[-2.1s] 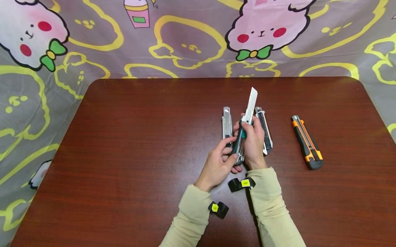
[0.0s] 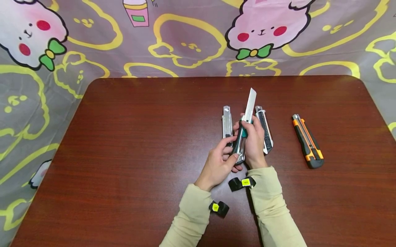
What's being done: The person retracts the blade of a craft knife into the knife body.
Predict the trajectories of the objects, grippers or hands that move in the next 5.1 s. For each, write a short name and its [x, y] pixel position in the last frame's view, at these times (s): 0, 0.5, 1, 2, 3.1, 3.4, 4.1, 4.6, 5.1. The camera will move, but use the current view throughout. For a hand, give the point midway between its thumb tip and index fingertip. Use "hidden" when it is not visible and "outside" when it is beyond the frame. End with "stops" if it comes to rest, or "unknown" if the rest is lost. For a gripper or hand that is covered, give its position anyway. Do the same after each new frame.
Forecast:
teal and black craft knife: [243, 135] [243, 135] [242, 135] [240, 136] [236, 135] [237, 135] [235, 135] [231, 130] [229, 130]
left hand: [238, 146] [238, 146] [236, 146] [236, 146] [235, 145] [235, 145] [234, 143] [230, 140] [227, 139]
right hand: [243, 118] [243, 119] [243, 118] [240, 118] [231, 122] [231, 122] [230, 122] [226, 124] [224, 127]

